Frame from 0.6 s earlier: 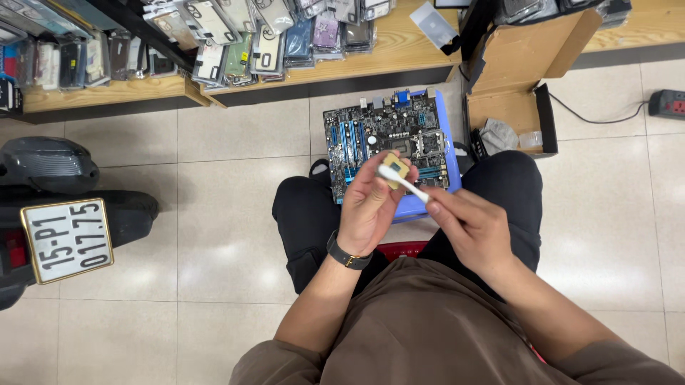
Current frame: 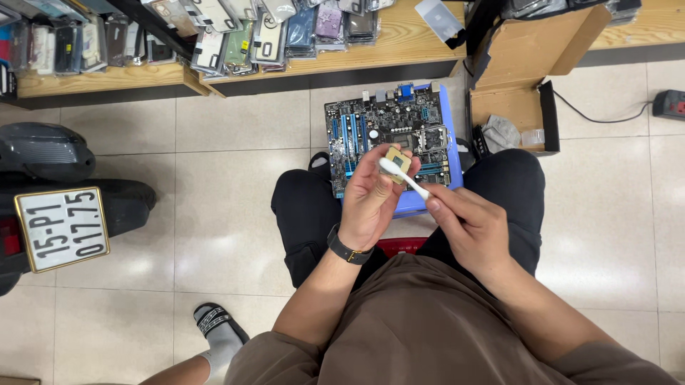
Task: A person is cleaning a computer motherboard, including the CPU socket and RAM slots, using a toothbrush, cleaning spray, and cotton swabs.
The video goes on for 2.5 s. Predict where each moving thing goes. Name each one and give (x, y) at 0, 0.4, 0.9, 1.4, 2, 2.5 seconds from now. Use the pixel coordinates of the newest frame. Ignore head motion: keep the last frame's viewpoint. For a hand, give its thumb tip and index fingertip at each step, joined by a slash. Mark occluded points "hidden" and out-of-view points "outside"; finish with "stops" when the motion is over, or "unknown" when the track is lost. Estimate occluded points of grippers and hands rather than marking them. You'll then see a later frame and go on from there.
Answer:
white toothbrush: (415, 186) (413, 186) (414, 187) (428, 176) (425, 174) (416, 185)
right hand: (430, 202)/(424, 186) (428, 200)/(420, 185) (427, 202)/(422, 186) (441, 194)/(436, 178) (435, 194)/(431, 178) (432, 200)/(427, 184)

